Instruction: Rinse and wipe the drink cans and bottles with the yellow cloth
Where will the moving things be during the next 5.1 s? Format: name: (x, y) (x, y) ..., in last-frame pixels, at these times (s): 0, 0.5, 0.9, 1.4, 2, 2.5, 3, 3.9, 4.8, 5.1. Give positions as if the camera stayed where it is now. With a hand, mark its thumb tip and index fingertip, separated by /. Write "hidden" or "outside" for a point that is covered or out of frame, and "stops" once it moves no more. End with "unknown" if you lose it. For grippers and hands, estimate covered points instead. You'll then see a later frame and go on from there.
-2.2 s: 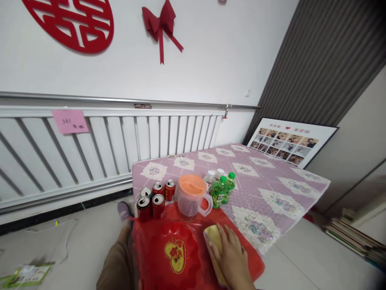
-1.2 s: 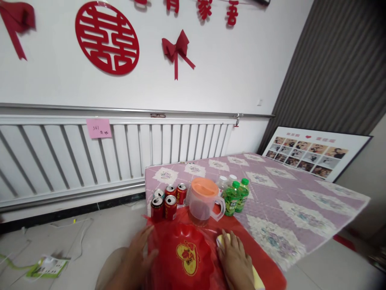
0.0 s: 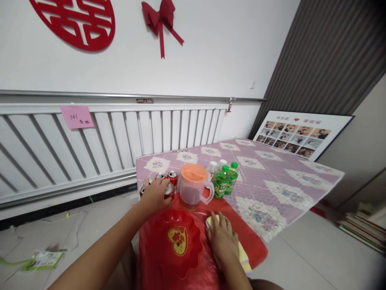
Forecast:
red drink can: (169, 192) (177, 224) (177, 226) (176, 225) (174, 224) stops
left hand: (169, 198)/(170, 184) (176, 232)/(181, 213) (177, 239)/(180, 207) (178, 236)/(173, 208) (176, 235)/(169, 207) (171, 234)/(171, 207) (173, 235)/(172, 204) (176, 234)/(172, 210) stops

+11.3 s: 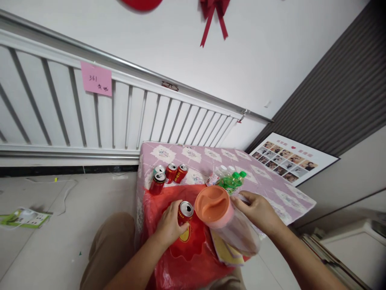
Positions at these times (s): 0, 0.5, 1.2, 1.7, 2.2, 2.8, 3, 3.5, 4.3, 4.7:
right hand: (230, 196)/(246, 206) (225, 194)/(237, 204) (222, 192)/(233, 202) (220, 192)/(230, 202) (220, 191)/(229, 201) (220, 192)/(232, 202) (221, 191)/(233, 201) (222, 191)/(235, 201) stops

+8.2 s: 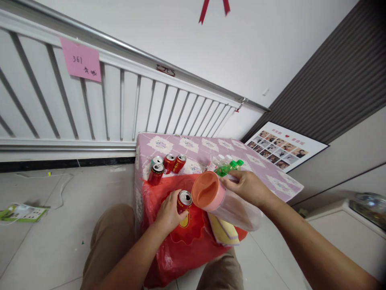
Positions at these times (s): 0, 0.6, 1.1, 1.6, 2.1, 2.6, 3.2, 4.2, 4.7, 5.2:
clear pitcher with orange lid: (226, 203) (225, 203) (225, 203) (226, 203) (226, 203) (224, 203) (221, 207) (208, 167) (201, 167) (202, 167)
right hand: (221, 178)/(233, 186) (220, 178)/(235, 186) (221, 179)/(234, 187) (221, 179)/(232, 187) (220, 179)/(233, 187) (219, 179)/(231, 188) (224, 182)/(237, 190) (227, 163)/(226, 172) (219, 166)/(216, 174) (222, 185)/(221, 183)

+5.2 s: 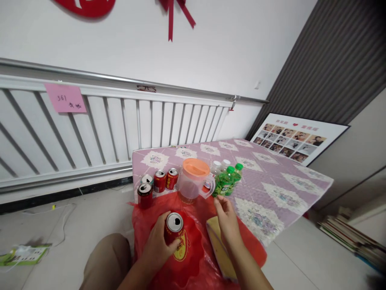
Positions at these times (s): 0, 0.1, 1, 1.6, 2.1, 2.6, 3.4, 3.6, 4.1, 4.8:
yellow cloth: (222, 247) (222, 247) (228, 246) (231, 248) (203, 244) (198, 251) (198, 249) stops
right hand: (216, 198)/(216, 196) (215, 205)/(215, 202) (214, 242)/(216, 224) (224, 236)/(223, 216) (199, 229)/(198, 209) (192, 239)/(187, 215) stops

